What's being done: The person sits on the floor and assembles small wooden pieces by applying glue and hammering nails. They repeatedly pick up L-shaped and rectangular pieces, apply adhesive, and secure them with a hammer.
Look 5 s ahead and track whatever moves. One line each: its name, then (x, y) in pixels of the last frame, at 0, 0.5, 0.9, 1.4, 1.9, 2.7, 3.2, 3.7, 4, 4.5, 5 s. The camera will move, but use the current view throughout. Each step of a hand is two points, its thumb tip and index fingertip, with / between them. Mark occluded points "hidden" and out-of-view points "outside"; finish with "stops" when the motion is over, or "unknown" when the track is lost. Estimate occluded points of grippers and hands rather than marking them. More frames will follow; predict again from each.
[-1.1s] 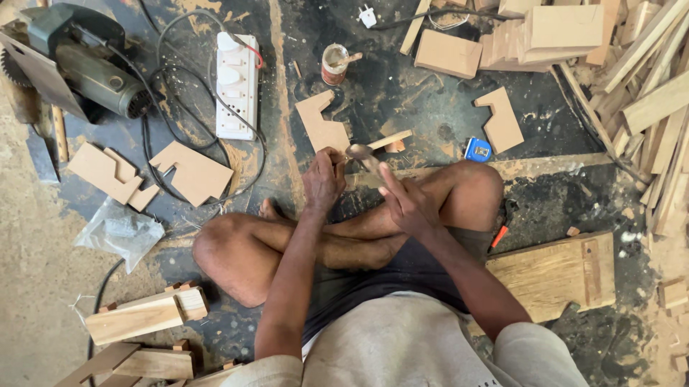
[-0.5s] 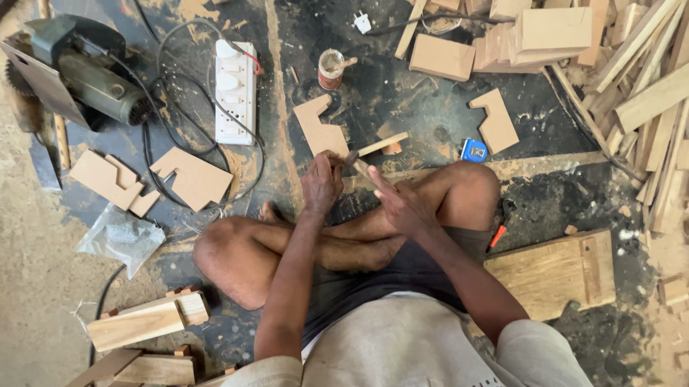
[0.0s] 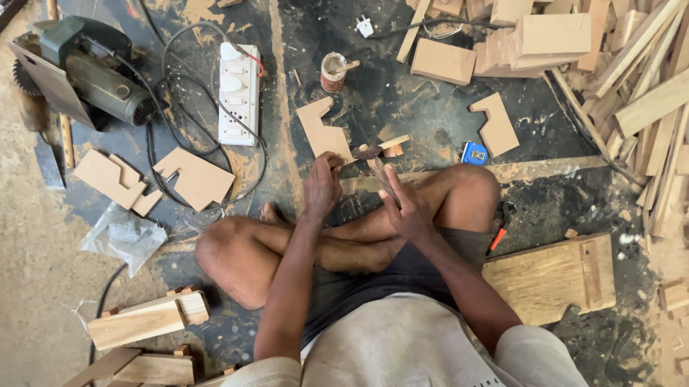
hammer with wooden handle: (376, 166) (370, 144) (354, 141) (355, 142) (360, 137) (363, 173) (383, 172) (365, 170) (362, 171) (385, 174) (363, 168)
left hand: (336, 167)/(332, 159) (330, 149)/(297, 138) (338, 154)/(325, 143) (340, 156)/(326, 147) (340, 152)/(329, 145) (341, 151)/(329, 144) (341, 148)/(330, 141) (340, 150)/(330, 142) (340, 148)/(327, 141) stops
right hand: (384, 196)/(391, 168) (350, 177)/(380, 137) (352, 168)/(364, 133) (355, 168)/(363, 132) (360, 164)/(370, 130) (378, 197)/(380, 169) (381, 196)/(389, 171) (375, 197)/(374, 173) (376, 195)/(377, 171) (379, 192)/(387, 170) (375, 193)/(376, 168)

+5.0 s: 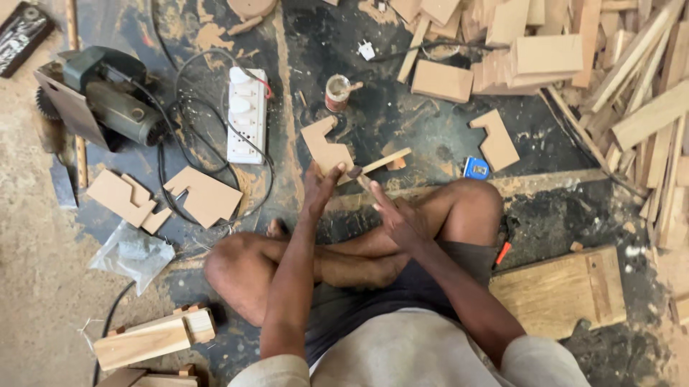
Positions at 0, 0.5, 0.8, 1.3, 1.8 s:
hammer with wooden handle: (366, 184) (364, 187) (361, 187) (518, 204) (507, 236)
L-shaped wooden piece with attached strip: (328, 152) (326, 151) (325, 150) (324, 150) (316, 143)
left hand: (341, 165)/(333, 154) (341, 164)/(332, 159) (342, 160)/(333, 155) (353, 184)/(302, 155) (327, 176)/(305, 148)
right hand: (378, 209)/(378, 184) (377, 212)/(374, 188) (376, 211)/(373, 185) (502, 228)/(528, 211) (503, 244)/(517, 235)

